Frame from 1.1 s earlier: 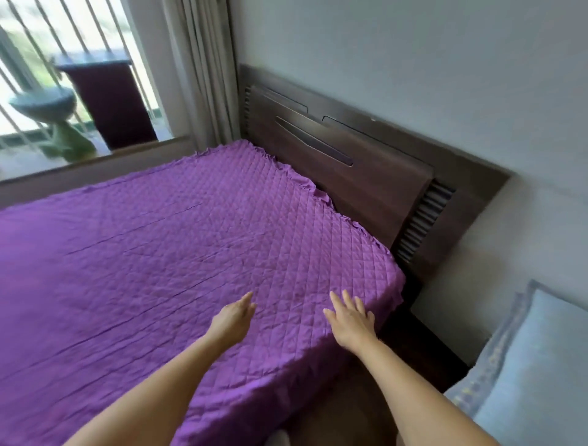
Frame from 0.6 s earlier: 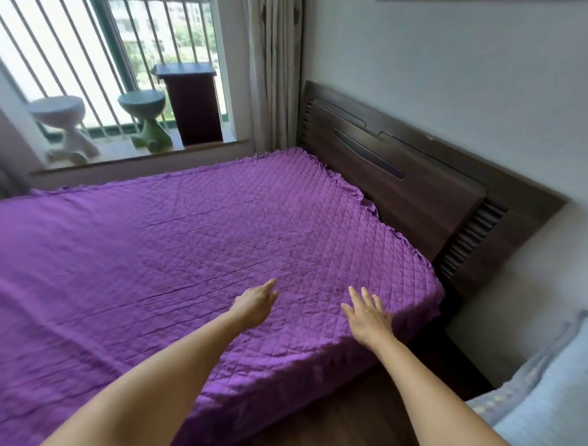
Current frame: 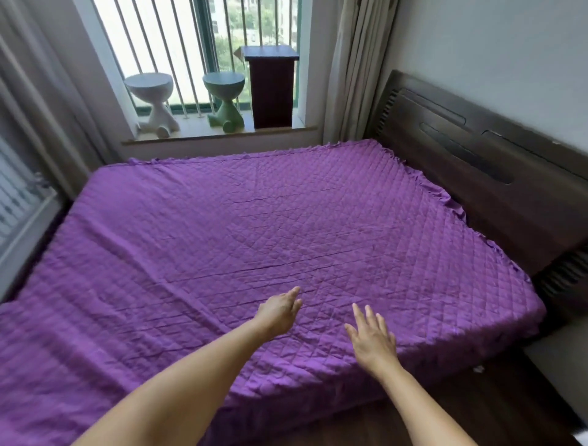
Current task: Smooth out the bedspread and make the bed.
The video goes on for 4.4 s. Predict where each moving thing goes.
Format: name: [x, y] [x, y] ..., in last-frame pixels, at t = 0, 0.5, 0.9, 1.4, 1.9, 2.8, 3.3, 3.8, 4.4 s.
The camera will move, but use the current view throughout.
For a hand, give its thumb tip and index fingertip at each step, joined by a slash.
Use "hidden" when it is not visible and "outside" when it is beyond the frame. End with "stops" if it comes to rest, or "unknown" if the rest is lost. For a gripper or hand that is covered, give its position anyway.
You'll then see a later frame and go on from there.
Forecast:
purple quilted bedspread: [262, 250] [262, 250] [262, 250] [262, 250] [262, 250] [30, 341] [57, 340] [78, 337] [87, 337]
left hand: [299, 300]/[296, 285] [220, 351]/[219, 330] [150, 422]/[153, 395] outside/[3, 427] outside outside outside outside outside
right hand: [346, 322]/[355, 302] [280, 366]/[292, 337] [224, 438]/[241, 398] outside/[89, 422] outside outside outside outside outside

